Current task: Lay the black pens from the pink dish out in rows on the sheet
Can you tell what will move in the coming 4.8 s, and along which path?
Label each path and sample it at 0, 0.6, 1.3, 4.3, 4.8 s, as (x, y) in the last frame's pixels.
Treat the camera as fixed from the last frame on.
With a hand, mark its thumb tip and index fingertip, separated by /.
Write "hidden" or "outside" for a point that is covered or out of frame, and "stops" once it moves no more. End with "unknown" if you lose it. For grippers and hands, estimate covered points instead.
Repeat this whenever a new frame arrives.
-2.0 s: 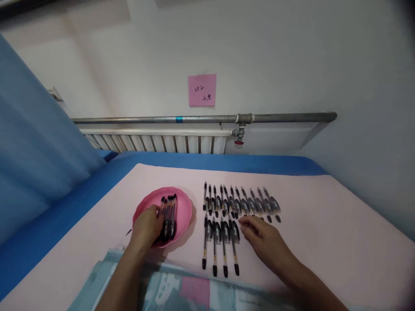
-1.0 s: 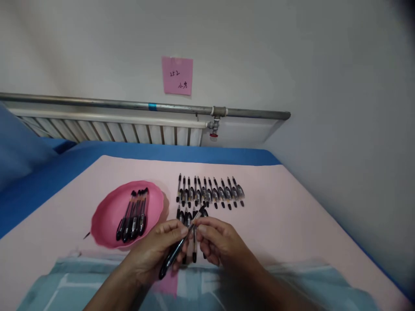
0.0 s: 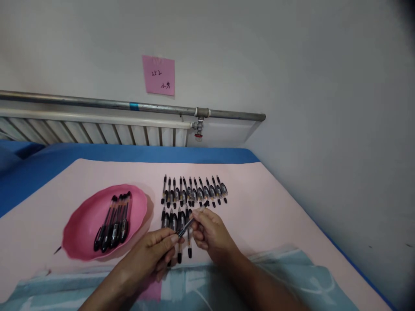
black gel pen: (191, 223) (211, 202) (206, 228) (197, 236) (196, 235)
clear and black pen cap: (177, 237) (174, 235) (172, 229) (168, 231) (177, 241)
left hand: (181, 233)/(173, 254) (170, 230)/(168, 246) (173, 230)/(168, 242) (177, 232)/(178, 239) (181, 250)/(187, 232)
right hand: (194, 209)/(197, 218) (220, 190)/(220, 195) (210, 236)/(195, 230) (204, 236)/(193, 232) (193, 240)/(183, 237)

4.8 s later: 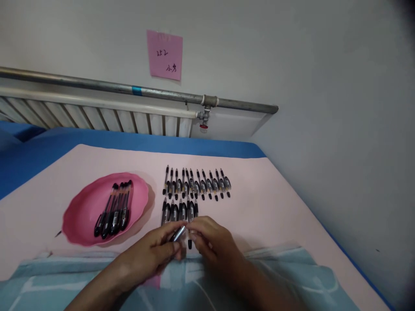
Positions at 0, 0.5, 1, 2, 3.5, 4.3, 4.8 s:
clear and black pen cap: (179, 233) (175, 249) (205, 204) (202, 212) stops
black gel pen: (106, 211) (106, 211) (106, 211) (106, 211) (110, 200) (158, 225) (168, 225)
clear and black pen cap: (99, 225) (99, 225) (99, 225) (99, 225) hidden (168, 249) (180, 243)
left hand: (183, 242)/(189, 224) (187, 253)/(190, 220) (181, 236)/(180, 216) (176, 236)/(181, 218) (109, 202)/(108, 197) (162, 220)/(158, 218) (169, 219)/(172, 224)
right hand: (195, 234)/(185, 229) (187, 254)/(179, 251) (208, 208)/(207, 212) (206, 218)/(202, 214) (209, 215)/(202, 209) (196, 232)/(189, 234) (184, 248)/(190, 266)

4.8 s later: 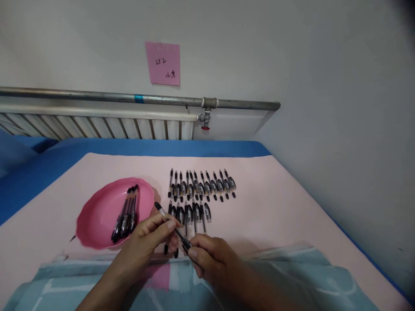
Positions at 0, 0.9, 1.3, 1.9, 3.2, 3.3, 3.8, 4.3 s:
black gel pen: (174, 227) (103, 203) (153, 220) (189, 246) (215, 223) (216, 223) (214, 230) (213, 229)
clear and black pen cap: (186, 244) (191, 261) (213, 216) (204, 231) (223, 203) (225, 205) (221, 213) (219, 216)
left hand: (174, 221)/(178, 226) (118, 196)/(115, 204) (153, 206)/(154, 210) (183, 226)/(183, 227) (188, 227)/(193, 239) (187, 228)/(194, 241) (190, 231)/(190, 242) (191, 231)/(192, 243)
right hand: (190, 250)/(197, 267) (193, 264)/(199, 277) (216, 219)/(215, 226) (204, 251)/(194, 242) (219, 208)/(223, 219) (218, 212)/(223, 221) (220, 226)/(219, 230) (217, 228)/(217, 232)

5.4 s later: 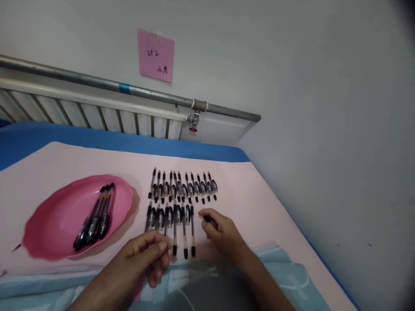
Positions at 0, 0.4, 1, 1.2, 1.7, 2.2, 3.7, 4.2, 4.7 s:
clear and black pen cap: (207, 219) (202, 221) (200, 219) (200, 215) (197, 215) stops
black gel pen: (90, 217) (90, 217) (90, 217) (90, 217) (90, 217) (90, 217) (95, 211) (95, 208) (103, 209)
clear and black pen cap: (81, 235) (81, 235) (81, 235) (81, 235) (81, 235) (81, 235) hidden hidden (107, 236)
left hand: (171, 241)/(169, 252) (173, 241)/(169, 252) (174, 244)/(168, 255) (174, 244)/(169, 257) (175, 246)/(168, 261) (174, 247)/(168, 261) (91, 206)/(90, 208) (98, 205)/(94, 210) (102, 193)/(114, 194)
right hand: (205, 222)/(198, 217) (204, 216)/(200, 218) (198, 208)/(203, 217) (202, 215)/(201, 215) (202, 224)/(197, 212) (201, 222)/(193, 211) unknown

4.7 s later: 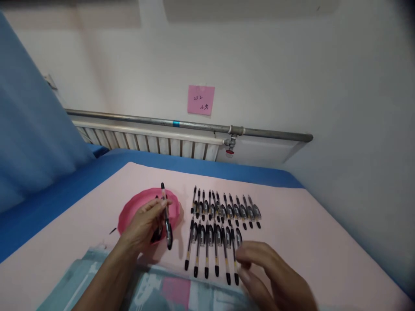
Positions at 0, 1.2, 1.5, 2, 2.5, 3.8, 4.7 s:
black gel pen: (166, 214) (184, 225) (187, 224) (187, 225) (196, 231) (196, 234) (206, 274)
clear and black pen cap: (169, 236) (213, 254) (211, 260) (210, 260) (211, 254) (210, 255) (221, 288)
left hand: (169, 201)/(172, 203) (183, 213)/(185, 214) (189, 217)/(188, 217) (189, 216)/(189, 216) (201, 228)/(201, 232) (201, 231)/(203, 239) (211, 245)/(213, 251)
right hand: (240, 262)/(233, 257) (214, 257)/(211, 263) (211, 263)/(207, 265) (211, 266)/(205, 266) (211, 260)/(206, 262) (209, 258)/(207, 269) (213, 281)/(201, 267)

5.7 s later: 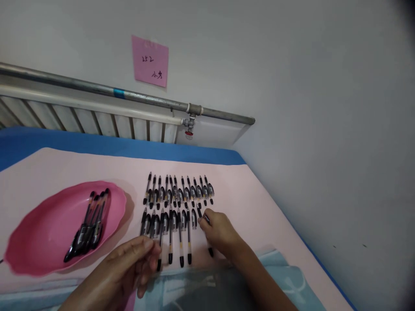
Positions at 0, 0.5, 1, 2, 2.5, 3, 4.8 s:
black gel pen: (205, 232) (202, 233) (199, 235) stops
clear and black pen cap: (207, 218) (205, 222) (202, 224) (212, 222) (210, 225) (203, 214) (198, 218)
left hand: (154, 239)/(160, 250) (156, 241)/(158, 252) (156, 244)/(157, 256) (158, 246)/(159, 257) (161, 250)/(161, 260) (161, 251)/(162, 262) unknown
right hand: (202, 216)/(206, 225) (201, 220)/(202, 225) (199, 224)/(200, 227) (209, 224)/(206, 222) (210, 227)/(207, 228) (204, 223)/(204, 223) (212, 229)/(200, 213)

